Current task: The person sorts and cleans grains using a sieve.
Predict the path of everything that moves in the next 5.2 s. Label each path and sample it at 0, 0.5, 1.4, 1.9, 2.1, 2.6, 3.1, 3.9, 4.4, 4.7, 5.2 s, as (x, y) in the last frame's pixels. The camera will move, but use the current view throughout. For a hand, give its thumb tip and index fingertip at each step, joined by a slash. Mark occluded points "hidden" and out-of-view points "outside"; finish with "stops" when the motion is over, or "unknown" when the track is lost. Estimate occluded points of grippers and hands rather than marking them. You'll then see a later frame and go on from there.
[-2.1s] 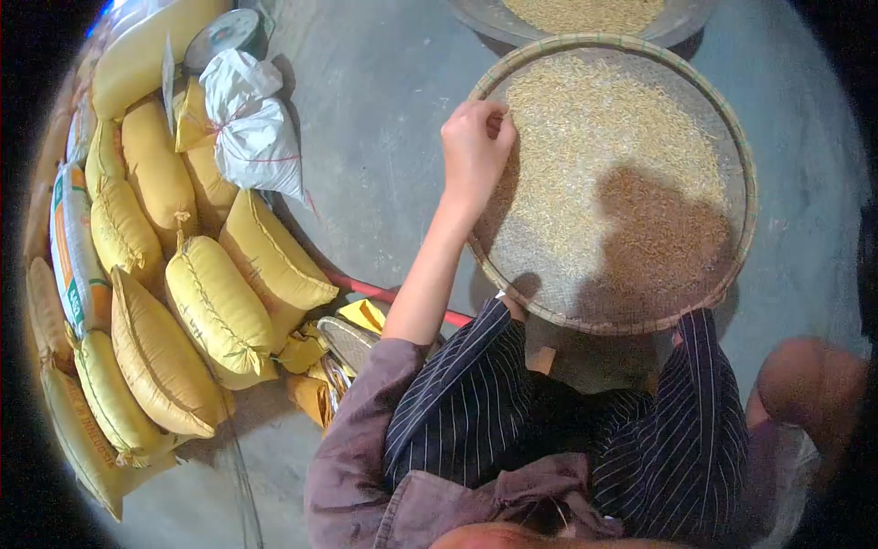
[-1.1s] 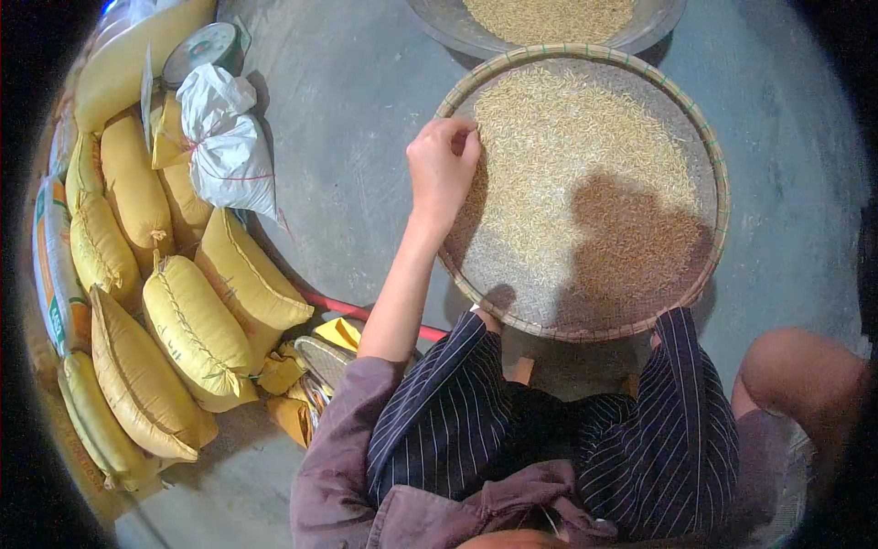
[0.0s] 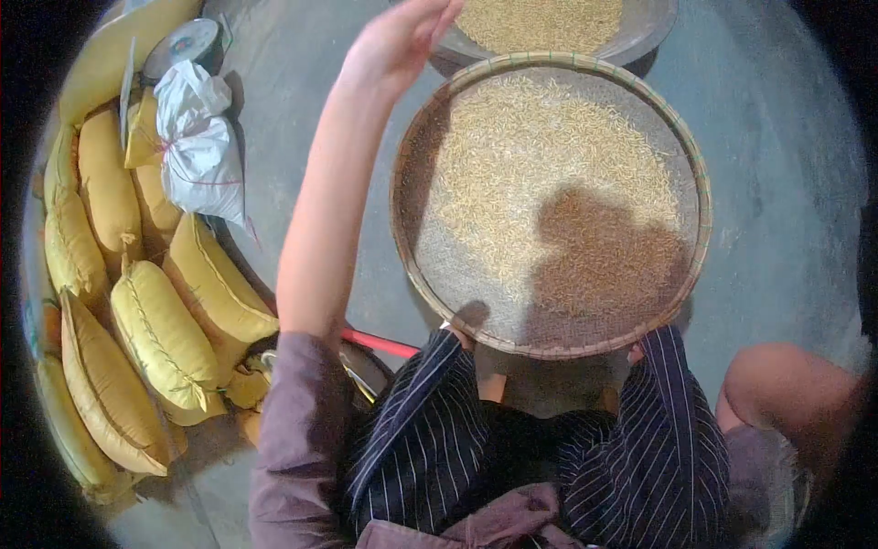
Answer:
left hand: (440, 1)/outside outside (383, 144)/(365, 119) (497, 98)/(485, 78) (502, 96)/(498, 79) (446, 142)/(446, 129) (446, 177)/(429, 156) (437, 161)/(434, 154) (438, 162)/(433, 156) (436, 165)/(431, 157) (442, 166)/(443, 159)

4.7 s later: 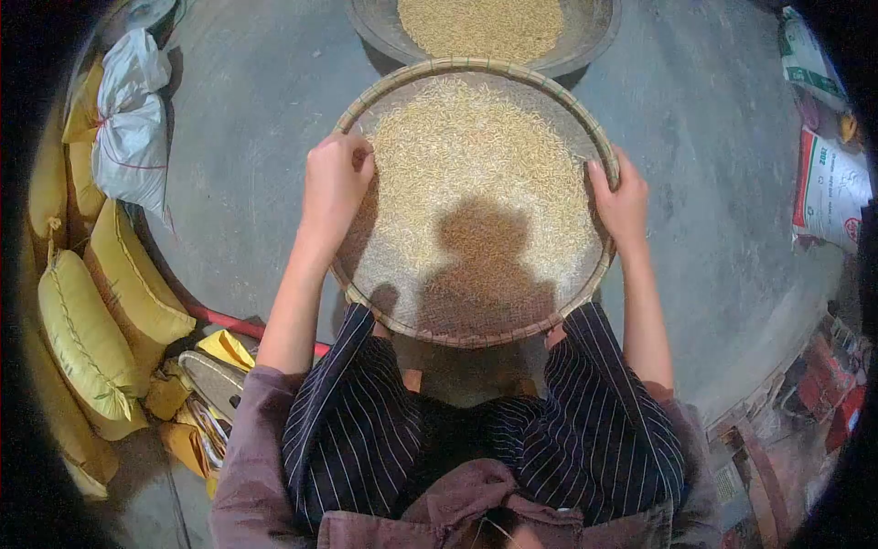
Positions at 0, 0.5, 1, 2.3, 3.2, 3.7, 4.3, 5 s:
left hand: (366, 155)/(362, 147) (372, 156)/(374, 150) outside (399, 71)/(401, 49) (373, 204)/(366, 190) (366, 191)/(362, 182) (384, 144)/(372, 126) (382, 139)/(377, 127)

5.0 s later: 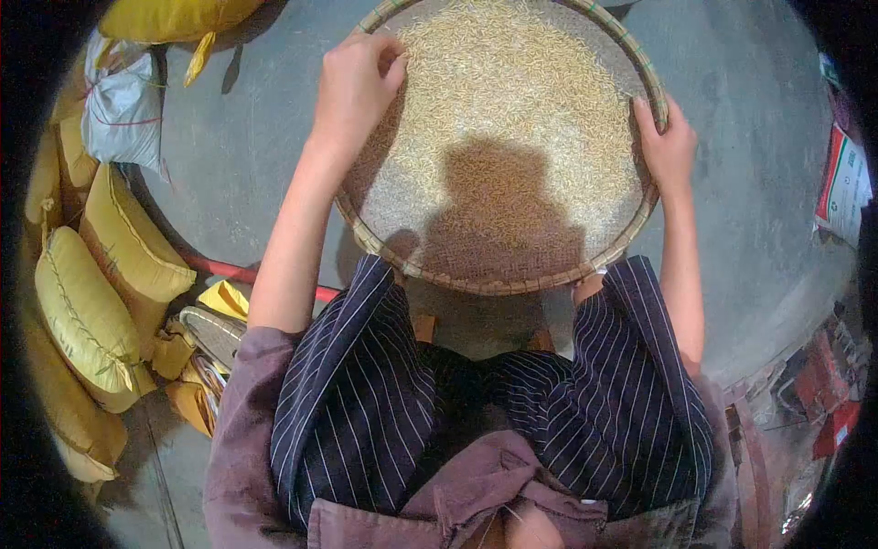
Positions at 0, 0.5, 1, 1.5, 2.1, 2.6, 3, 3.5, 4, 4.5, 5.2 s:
left hand: (401, 56)/(395, 43) (412, 58)/(405, 49) (409, 51)/(403, 42) (402, 58)/(397, 48) (395, 59)/(395, 52) (392, 56)/(394, 50) outside outside outside (333, 99)/(321, 74) (378, 94)/(365, 61)

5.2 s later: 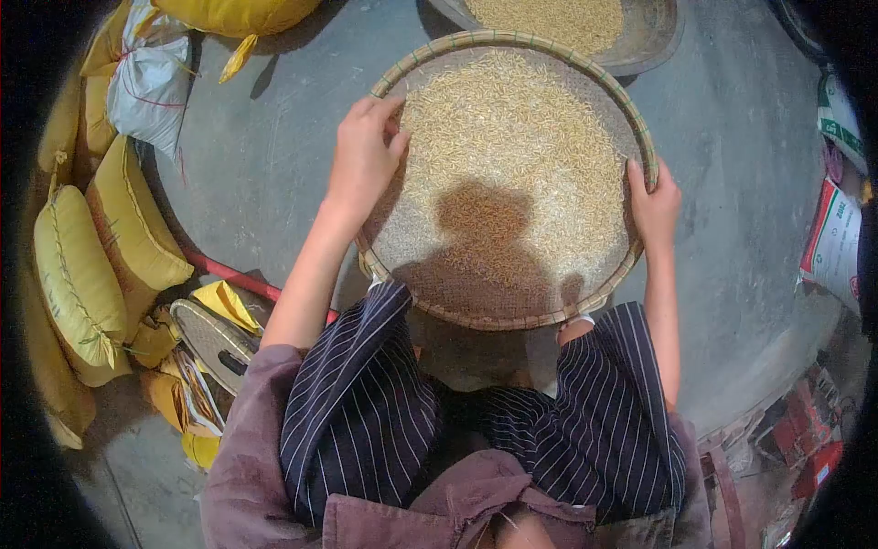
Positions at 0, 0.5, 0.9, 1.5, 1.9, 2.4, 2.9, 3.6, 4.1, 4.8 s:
left hand: (407, 133)/(400, 100) (405, 127)/(406, 105) (409, 118)/(413, 102) (406, 118)/(401, 112) outside (527, 5)/outside (485, 171)/(473, 160) (459, 349)/(465, 375) (534, 321)/(548, 308) (514, 315)/(529, 324)
right hand: (632, 161)/(642, 154) (632, 162)/(642, 155) (632, 161)/(643, 155) (632, 160)/(642, 152) (634, 163)/(643, 154) (631, 166)/(640, 156) (494, 265)/(494, 222) (489, 306)/(477, 259) (487, 297)/(477, 255) (498, 297)/(488, 258)

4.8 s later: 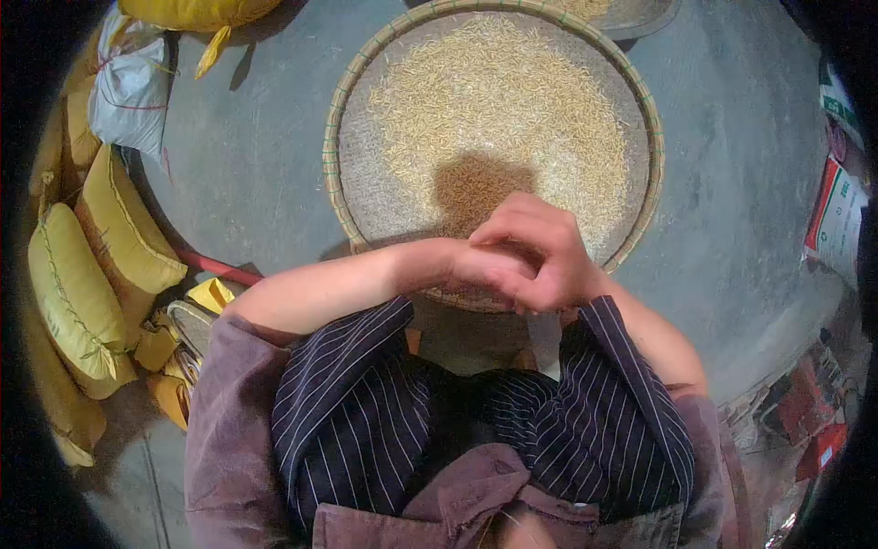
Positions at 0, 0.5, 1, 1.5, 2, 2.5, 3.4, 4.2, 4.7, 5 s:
left hand: (514, 299)/(531, 307) (523, 301)/(528, 315) (515, 283)/(524, 289) (500, 294)/(504, 273) (421, 150)/(411, 121) (411, 135)/(407, 119) (411, 136)/(412, 121) unknown
right hand: (495, 282)/(482, 240) (493, 279)/(476, 237) (492, 284)/(464, 236) (557, 187)/(551, 165) (642, 159)/(650, 137) (642, 158)/(646, 139) (639, 158)/(640, 146) unknown

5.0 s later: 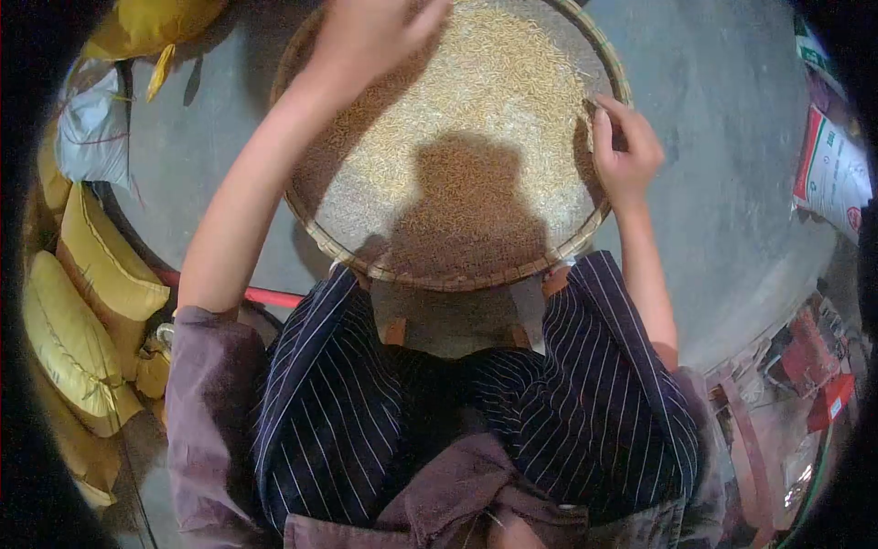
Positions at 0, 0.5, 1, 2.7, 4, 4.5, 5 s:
left hand: outside (516, 32)/(517, 8) (513, 28)/(511, 13) outside (486, 39)/(487, 26) unknown

